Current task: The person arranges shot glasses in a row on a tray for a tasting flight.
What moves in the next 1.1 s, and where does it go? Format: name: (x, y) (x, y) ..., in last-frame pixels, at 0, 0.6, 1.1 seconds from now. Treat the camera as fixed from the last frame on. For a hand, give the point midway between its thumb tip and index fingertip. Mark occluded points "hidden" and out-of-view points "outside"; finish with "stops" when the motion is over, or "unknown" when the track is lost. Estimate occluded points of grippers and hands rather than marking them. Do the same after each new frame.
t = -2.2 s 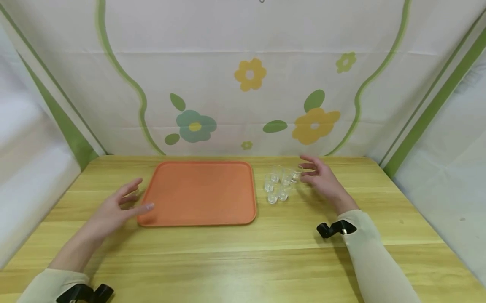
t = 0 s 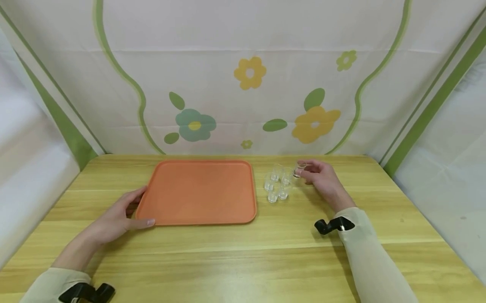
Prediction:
clear shot glass: (299, 171) (301, 163) (296, 160)
right hand: (298, 167) (300, 159) (295, 155)

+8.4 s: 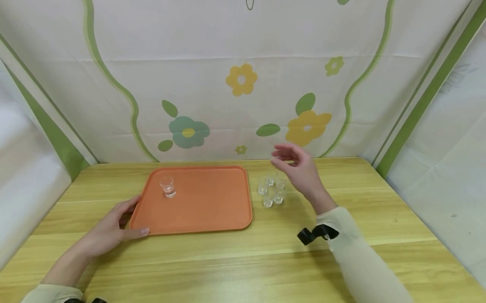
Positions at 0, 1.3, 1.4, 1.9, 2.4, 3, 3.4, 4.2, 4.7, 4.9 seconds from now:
right hand: (273, 152) (288, 182) (285, 187) (281, 195) stops

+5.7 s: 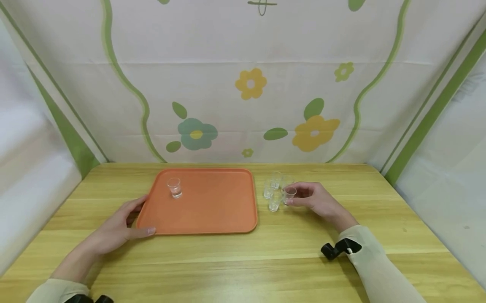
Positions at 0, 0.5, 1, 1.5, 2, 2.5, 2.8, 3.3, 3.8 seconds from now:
clear shot glass: (289, 196) (292, 192) (293, 189) (292, 187) (290, 184) (280, 181) (270, 177) (254, 174) (242, 173)
right hand: (286, 198) (289, 193) (291, 188) (292, 184) (289, 183) (278, 179) (267, 177) (249, 175) (236, 174)

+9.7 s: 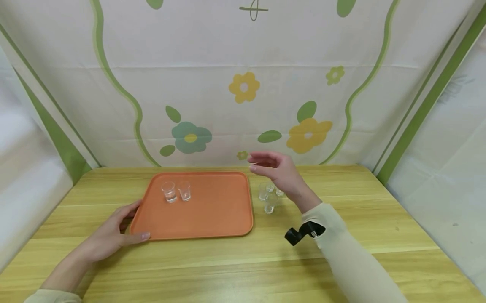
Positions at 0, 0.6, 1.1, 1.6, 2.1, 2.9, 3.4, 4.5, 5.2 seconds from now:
clear shot glass: (280, 192) (280, 192) (280, 192) (281, 187) (282, 187) (282, 188) (282, 188) (284, 178) (269, 171)
right hand: (250, 162) (281, 169) (281, 179) (280, 185) (279, 186) (279, 186) (278, 187) (281, 177) (265, 170)

